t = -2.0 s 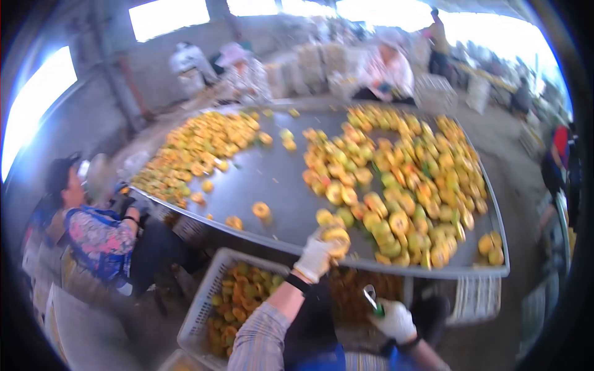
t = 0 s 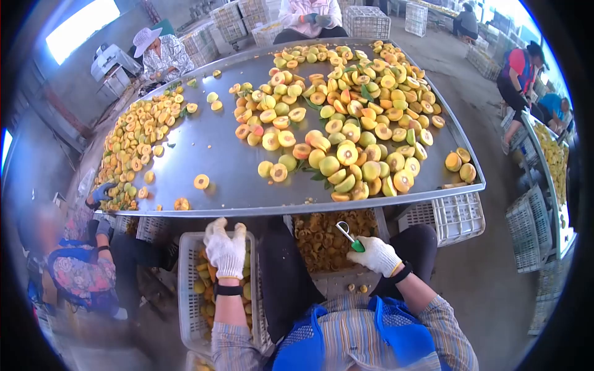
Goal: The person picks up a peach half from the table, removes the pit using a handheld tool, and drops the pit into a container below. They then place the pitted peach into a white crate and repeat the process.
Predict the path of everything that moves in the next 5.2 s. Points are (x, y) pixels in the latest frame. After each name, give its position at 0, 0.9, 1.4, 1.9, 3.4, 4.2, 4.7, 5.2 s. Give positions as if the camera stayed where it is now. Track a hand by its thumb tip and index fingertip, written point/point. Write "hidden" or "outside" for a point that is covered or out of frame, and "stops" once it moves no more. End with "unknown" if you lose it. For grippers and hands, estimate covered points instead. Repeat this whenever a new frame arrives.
green-handled pitting tool: (353, 240) (348, 249) (351, 258) (352, 261) (352, 267) (347, 268) (349, 274) (343, 251)
yellow-green peach half: (278, 173) (293, 211) (333, 242) (342, 252) (352, 261) (347, 257) (348, 263) (290, 229)
left hand: (242, 223)/(230, 219) (285, 200)/(290, 198) (308, 221)/(339, 224) (319, 229)/(350, 235) (346, 235)/(359, 249) (325, 218)/(353, 245) (337, 218)/(349, 259) (260, 210)/(287, 219)
right hand: (348, 257)/(354, 252) (340, 264)/(344, 253) (352, 271)/(354, 253) (353, 273)/(353, 256) (353, 274)/(353, 270) (347, 279)/(349, 277) (342, 284)/(339, 276) (347, 267)/(347, 260)

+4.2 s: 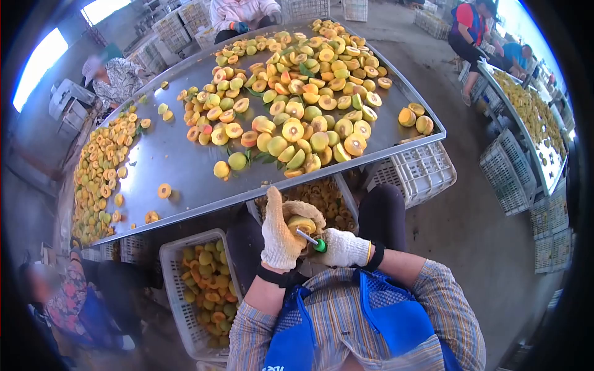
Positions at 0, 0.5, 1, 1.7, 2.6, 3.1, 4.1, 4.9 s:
green-handled pitting tool: (314, 241) (319, 247) (307, 226) hidden (309, 211) (320, 217) (330, 229) (323, 233)
yellow-green peach half: (301, 227) (304, 233) (246, 213) hidden hidden hidden hidden hidden
yellow peach half: (221, 169) (221, 169) (221, 169) (221, 169) (254, 169) (277, 217) (292, 218) (312, 224)
green peach half: (238, 160) (238, 160) (238, 160) (238, 160) (266, 155) (270, 174) stops
left hand: (269, 192)/(305, 214) (284, 191)/(305, 230) (214, 201)/(240, 204) (205, 203)/(198, 198) (241, 158)/(260, 156) (260, 199)/(284, 200) (273, 207)/(289, 198) (281, 204)/(312, 207)
right hand: (316, 252)/(318, 250) (313, 259)/(310, 252) (314, 241)/(313, 233) (315, 239)/(318, 237) (312, 225)/(314, 214) (314, 233)/(318, 217) (330, 240)/(321, 222) (328, 239)/(326, 234)

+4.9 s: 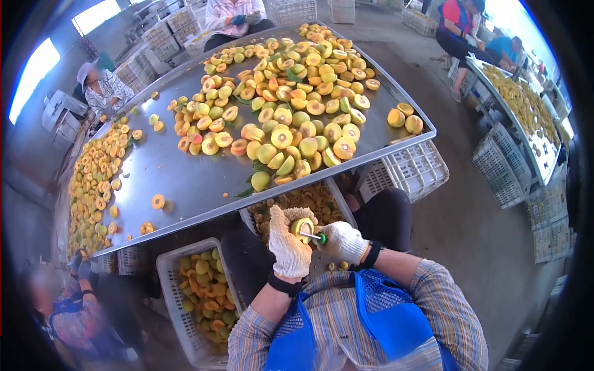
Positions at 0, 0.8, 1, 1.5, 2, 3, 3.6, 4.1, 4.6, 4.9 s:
green-handled pitting tool: (316, 237) (308, 230) (308, 230) (303, 229) (303, 245) (305, 231) (303, 230) (298, 238) (302, 232) (314, 232)
yellow peach half: (303, 230) (292, 222) (291, 222) (313, 230) (315, 239) hidden hidden hidden hidden hidden
yellow-green peach half: (266, 153) (266, 153) (266, 153) (266, 153) (266, 153) (266, 153) (251, 171) (233, 192) (279, 222) (296, 224)
left hand: (272, 211)/(302, 214) (251, 205)/(285, 208) (251, 206)/(284, 208) (281, 209)/(312, 215) (274, 203)/(313, 226) (213, 234)/(203, 237) (264, 165)/(267, 157) (209, 182)/(232, 175) (246, 208)/(277, 201) (262, 209)/(293, 203)
right hand: (320, 244)/(319, 239) (311, 236)/(317, 233) (309, 237)/(313, 232) (314, 235)/(313, 233) (309, 262)/(311, 260) (318, 235)/(316, 231) (315, 234)/(310, 230) (315, 246)/(311, 237) (306, 243)/(307, 227) (318, 241)/(319, 233)

